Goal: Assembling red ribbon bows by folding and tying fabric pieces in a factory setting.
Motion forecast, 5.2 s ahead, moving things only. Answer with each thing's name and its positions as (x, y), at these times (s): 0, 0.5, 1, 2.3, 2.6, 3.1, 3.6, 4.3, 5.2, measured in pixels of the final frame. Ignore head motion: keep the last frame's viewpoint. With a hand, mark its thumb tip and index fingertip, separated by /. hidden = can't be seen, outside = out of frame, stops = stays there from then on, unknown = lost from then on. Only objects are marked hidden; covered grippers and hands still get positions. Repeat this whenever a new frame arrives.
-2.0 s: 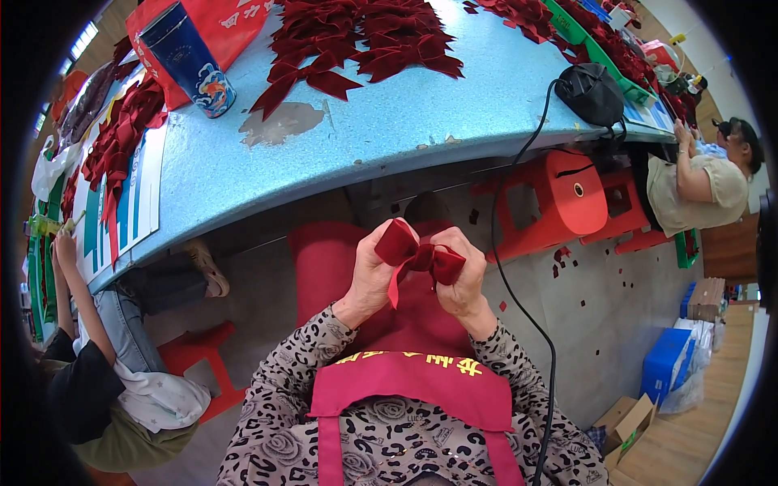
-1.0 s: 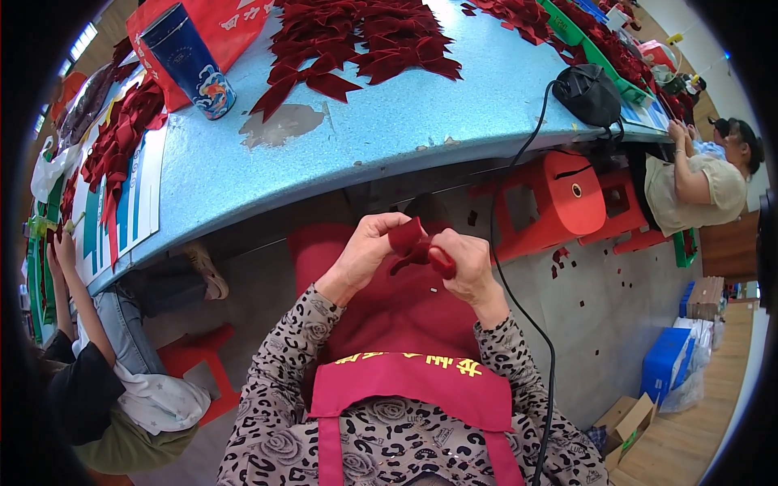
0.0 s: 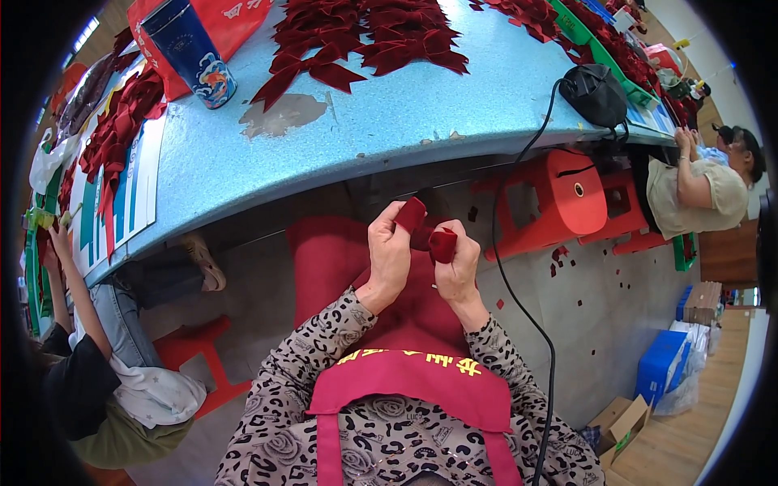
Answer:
dark red velvet ribbon bow: (424, 236) (408, 229) (409, 236) (396, 218) (398, 225) (399, 232) (385, 239) (420, 240) (395, 232)
left hand: (412, 209)/(421, 213) (394, 206)/(406, 208) (396, 211)/(405, 216) (373, 195)/(378, 195) (376, 199)/(386, 208) (373, 206)/(380, 212) (355, 211)/(361, 215) (405, 228)/(408, 228) (377, 222)/(378, 222)
right hand: (435, 235)/(436, 233) (421, 222)/(419, 230) (421, 228)/(420, 235) (424, 209)/(417, 215) (425, 204)/(417, 222) (425, 221)/(415, 226) (420, 225)/(406, 232) (439, 229)/(436, 239) (414, 226)/(412, 229)

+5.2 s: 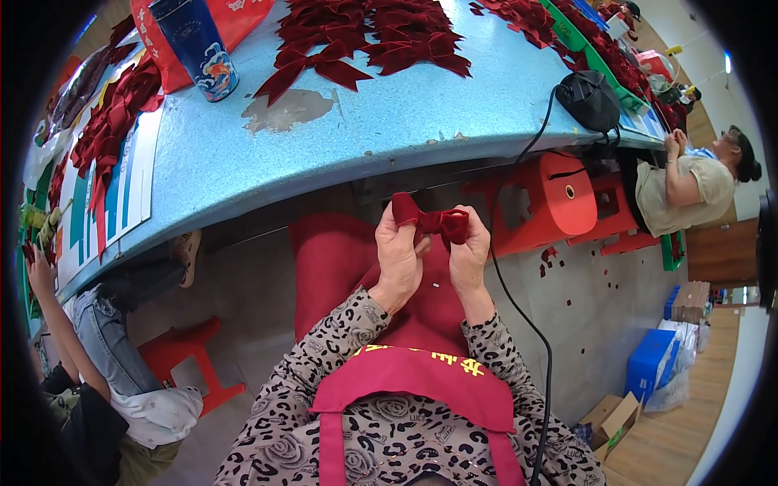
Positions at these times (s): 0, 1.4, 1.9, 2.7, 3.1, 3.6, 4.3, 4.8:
dark red velvet ribbon bow: (430, 222) (445, 226) (436, 227) (439, 223) (531, 210) (635, 222) (612, 212) (604, 210)
left hand: (413, 212)/(414, 211) (432, 221)/(436, 218) (422, 222)/(420, 217) (419, 211)/(417, 210) (504, 189)/(510, 190) (634, 218)/(634, 216) (614, 208)/(610, 209) (606, 203)/(602, 204)
right hand: (449, 216)/(446, 220) (463, 214)/(453, 226) (458, 214)/(452, 224) (476, 209)/(458, 223) (569, 191)/(548, 212) (643, 201)/(637, 222) (615, 197)/(613, 204) (610, 192)/(606, 204)

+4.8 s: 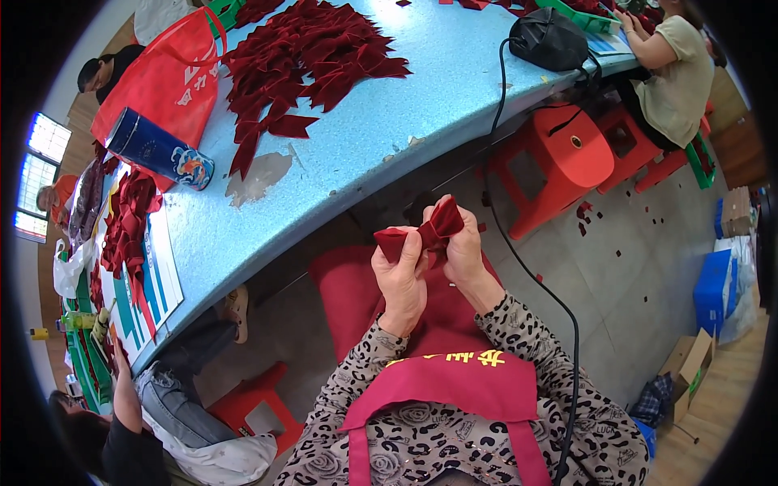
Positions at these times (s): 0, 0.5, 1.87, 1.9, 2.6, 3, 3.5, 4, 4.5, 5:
dark red velvet ribbon bow: (424, 234) (421, 247) (377, 250) (374, 250) (357, 254) (271, 255) (125, 181) (152, 106) (168, 100) (201, 81)
left hand: (412, 232)/(411, 233) (385, 243)/(397, 242) (374, 258)/(377, 245) (370, 258)/(374, 244) (358, 265)/(360, 251) (237, 269)/(250, 253) (120, 180)/(126, 182) (147, 106)/(150, 111) (144, 103)/(150, 101) (195, 84)/(208, 82)
right hand: (441, 204)/(438, 221) (432, 214)/(438, 232) (388, 233)/(385, 234) (391, 231)/(387, 229) (368, 248)/(368, 242) (295, 250)/(301, 243) (127, 171)/(136, 153) (154, 98)/(160, 101) (171, 87)/(173, 85) (217, 66)/(212, 60)

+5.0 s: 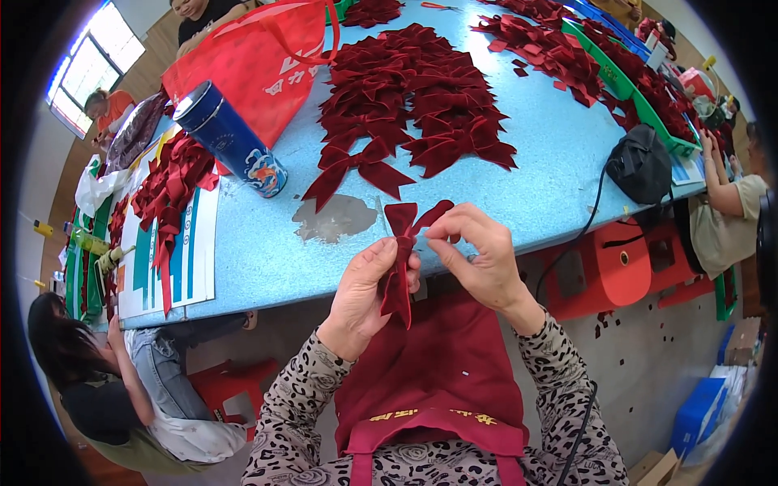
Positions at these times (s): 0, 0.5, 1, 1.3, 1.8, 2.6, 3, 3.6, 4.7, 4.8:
dark red velvet ribbon bow: (405, 247) (464, 254) (461, 258) (471, 261) (483, 265) (481, 267) (479, 265) (442, 287) (449, 299) (449, 302)
left hand: (391, 241)/(409, 244) (457, 251)/(469, 250) (457, 252)/(469, 248) (468, 255)/(479, 250) (486, 273)/(492, 257) (477, 281)/(474, 266) (462, 264)/(457, 245) (431, 279)/(432, 269) (456, 300)/(453, 285) (458, 301)/(455, 287)
right hand: (438, 240)/(437, 228) (482, 253)/(483, 245) (479, 255)/(479, 251) (488, 258)/(488, 256) (500, 264)/(500, 260) (491, 268)/(488, 257) (492, 265)/(489, 258) (472, 281)/(462, 280) (484, 287)/(476, 294) (483, 287)/(474, 295)

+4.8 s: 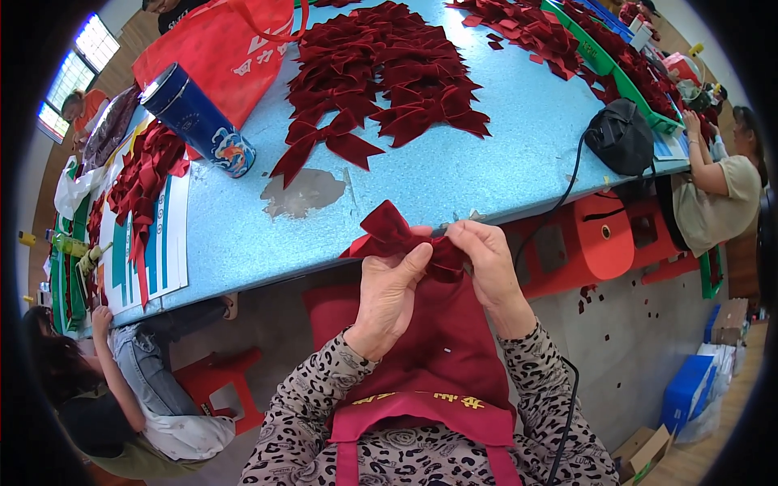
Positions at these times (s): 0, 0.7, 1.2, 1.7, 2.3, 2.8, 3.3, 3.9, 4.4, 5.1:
dark red velvet ribbon bow: (413, 248) (419, 274) (436, 292) (443, 299) (463, 309) (463, 321) (469, 324) (458, 314) (459, 306) (458, 304)
left hand: (423, 245)/(419, 230) (421, 270)/(423, 262) (428, 290)/(442, 283) (437, 292)/(452, 286) (453, 289)/(470, 290) (447, 310)/(471, 302) (469, 329)/(464, 310) unknown
right hand: (454, 230)/(443, 240) (480, 256)/(472, 246) (464, 306)/(469, 284) (464, 310)/(469, 299) (471, 305)/(485, 298) (478, 317)/(489, 305) (490, 320)/(500, 310) (479, 316)/(486, 304) (471, 311)/(483, 303) (469, 310)/(481, 301)

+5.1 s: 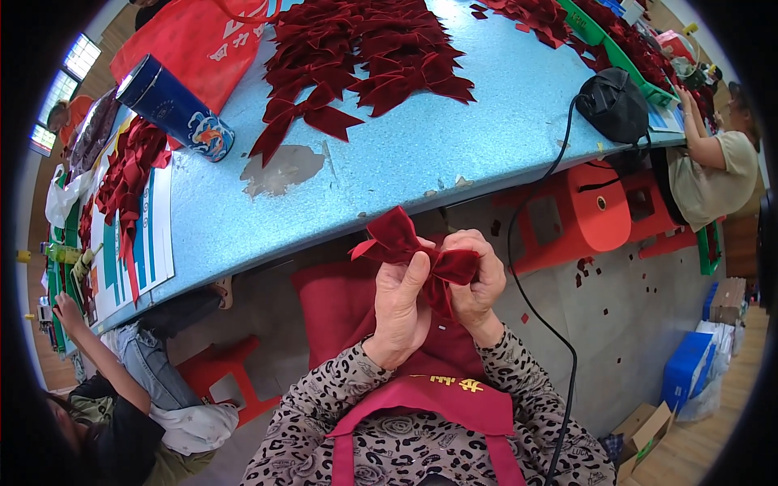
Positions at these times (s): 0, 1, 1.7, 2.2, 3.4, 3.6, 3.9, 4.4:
dark red velvet ribbon bow: (423, 256) (428, 264) (421, 270) (410, 272) (396, 291) (406, 282) (419, 274) (406, 280)
right hand: (438, 263)/(452, 251) (442, 266)/(462, 254) (435, 269)/(444, 266) (426, 270)/(437, 268) (408, 291)/(417, 283) (417, 278)/(424, 272) (429, 264)/(431, 260) (413, 272)/(412, 273)

